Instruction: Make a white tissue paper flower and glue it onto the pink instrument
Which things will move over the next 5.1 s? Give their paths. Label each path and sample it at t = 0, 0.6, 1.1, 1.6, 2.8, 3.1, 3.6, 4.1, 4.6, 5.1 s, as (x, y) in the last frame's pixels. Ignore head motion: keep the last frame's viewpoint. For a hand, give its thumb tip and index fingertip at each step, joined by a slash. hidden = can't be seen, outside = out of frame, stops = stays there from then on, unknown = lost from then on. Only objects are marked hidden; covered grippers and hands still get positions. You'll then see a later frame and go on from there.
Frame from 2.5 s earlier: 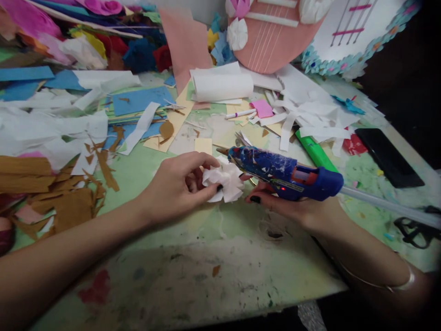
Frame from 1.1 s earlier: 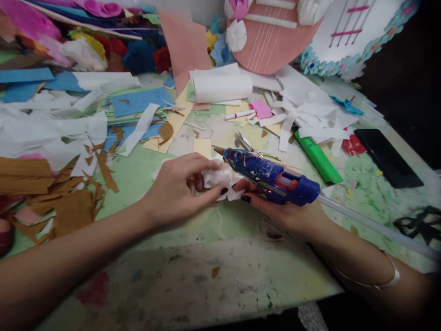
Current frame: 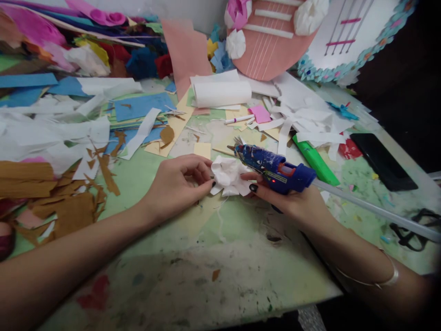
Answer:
blue hot glue gun: (274, 168) (273, 167) (274, 167) (277, 164) (302, 171) (298, 178) (293, 179) (290, 178) stops
left hand: (211, 181)/(208, 186) (209, 178)/(217, 164) (213, 190)/(226, 184) (217, 198)/(231, 192) (217, 198)/(232, 189) (218, 196)/(235, 187) (220, 184)/(229, 184) (219, 177)/(223, 180) (219, 180)/(226, 183) (220, 181)/(227, 185)
right hand: (251, 188)/(253, 176) (251, 188)/(255, 180) (251, 189)/(259, 186) (255, 185)/(261, 182) (284, 192)/(283, 184) (283, 202)/(273, 189) (276, 198)/(261, 178) (273, 198)/(264, 188) stops

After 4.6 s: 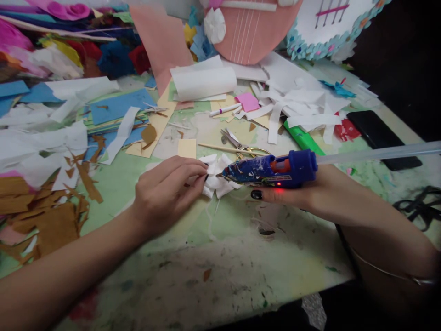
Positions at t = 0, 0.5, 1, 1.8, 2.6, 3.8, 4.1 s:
blue hot glue gun: (272, 170) (275, 170) (279, 168) (272, 167) (278, 162) (281, 164) (283, 164)
left hand: (202, 177)/(209, 179) (203, 178)/(210, 181) (203, 178)/(211, 181) (203, 179)/(209, 180) (208, 178)/(215, 182) (202, 182)/(210, 172) (214, 186)/(205, 155)
right hand: (256, 191)/(248, 185) (259, 191)/(249, 183) (261, 188)/(251, 180) (257, 186)/(249, 177) (260, 183)/(256, 174) (262, 186)/(256, 178) (264, 185)/(256, 174)

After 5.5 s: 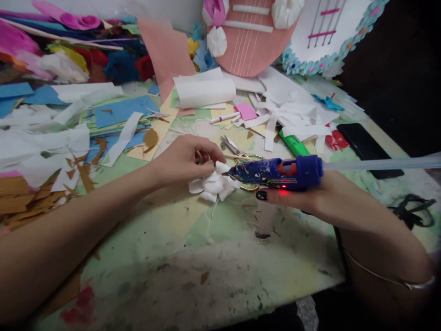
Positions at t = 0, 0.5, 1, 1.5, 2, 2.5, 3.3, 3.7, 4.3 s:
blue hot glue gun: (278, 173) (278, 175) (277, 181) (271, 184) (272, 184) (272, 185) (266, 184) (263, 182) (267, 183)
left hand: (213, 165)/(224, 165) (216, 161)/(222, 162) (209, 171)/(220, 171) (207, 178)/(213, 183) (206, 176)/(224, 177) (208, 183)/(220, 185) (206, 181)/(215, 185) stops
right hand: (261, 192)/(261, 189) (261, 195)/(261, 191) (258, 203)/(258, 198) (259, 206)/(254, 199) (257, 206)/(254, 198) (257, 206)/(257, 202) (248, 202)/(249, 188) (245, 200)/(246, 189) (248, 200)/(250, 188)

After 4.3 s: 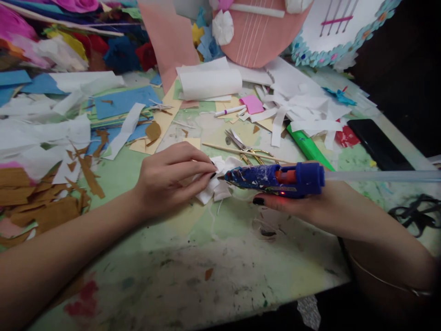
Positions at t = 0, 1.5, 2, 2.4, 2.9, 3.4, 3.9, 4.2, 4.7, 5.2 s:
blue hot glue gun: (276, 179) (290, 177) (291, 176) (293, 175) (293, 174) (292, 174) (291, 172) (293, 172) (281, 170) (271, 171)
left hand: (210, 175)/(221, 177) (205, 185)/(221, 187) (204, 183)/(223, 185) (200, 170)/(220, 161) (195, 176)/(209, 167) (190, 182)/(198, 179) (201, 168)/(205, 176) (209, 168)/(212, 173) (207, 166)/(212, 174) (206, 165)/(209, 173)
right hand: (256, 197)/(258, 184) (269, 195)/(270, 196) (272, 196)/(273, 197) (272, 196)/(276, 195) (269, 195)/(277, 182) (270, 196)/(275, 183) (271, 193)/(277, 185) (272, 194)/(274, 189) (261, 189)/(254, 172) (252, 189)/(243, 176)

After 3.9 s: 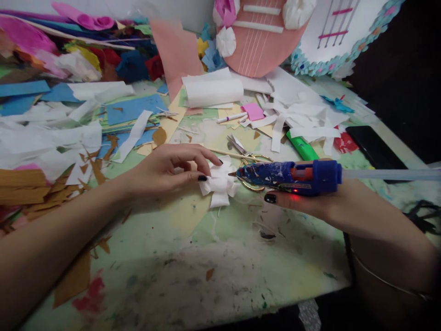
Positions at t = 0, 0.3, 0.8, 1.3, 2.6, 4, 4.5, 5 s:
blue hot glue gun: (289, 177) (290, 177) (279, 174) (270, 175) (276, 178) (289, 177) (292, 174) (301, 168)
left hand: (204, 172)/(208, 179) (212, 171)/(215, 176) (210, 170)/(214, 178) (209, 169)/(211, 176) (210, 169)/(211, 173) (213, 173)/(216, 172) (210, 173)/(215, 172) (210, 175)/(218, 178)
right hand: (270, 196)/(276, 189) (270, 197)/(273, 192) (260, 192)/(254, 176) (251, 192)/(243, 180) (258, 198)/(249, 186) (269, 198)/(262, 185) (269, 195)/(269, 187) (276, 190)/(263, 169)

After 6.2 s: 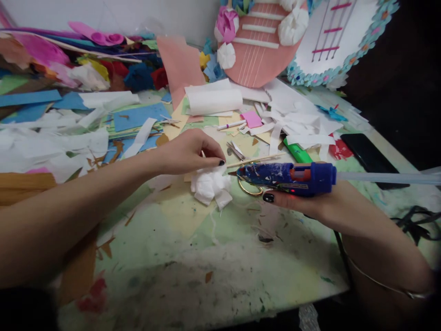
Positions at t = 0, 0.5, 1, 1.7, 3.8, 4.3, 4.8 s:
blue hot glue gun: (287, 178) (264, 187) (261, 189) (262, 189) hidden (273, 167) (279, 165)
white tissue paper flower: (212, 186) (209, 192) (209, 194) (212, 198) (212, 198) (212, 204) (213, 206)
left hand: (219, 163)/(224, 166) (205, 171)/(209, 173) (203, 187)/(211, 176) (205, 183)/(210, 180) (205, 179)/(209, 181) (204, 190)/(215, 193) (202, 194)/(217, 197)
right hand: (267, 197)/(267, 190) (245, 207)/(251, 201) (244, 207)/(248, 202) (244, 206)/(251, 206) unknown

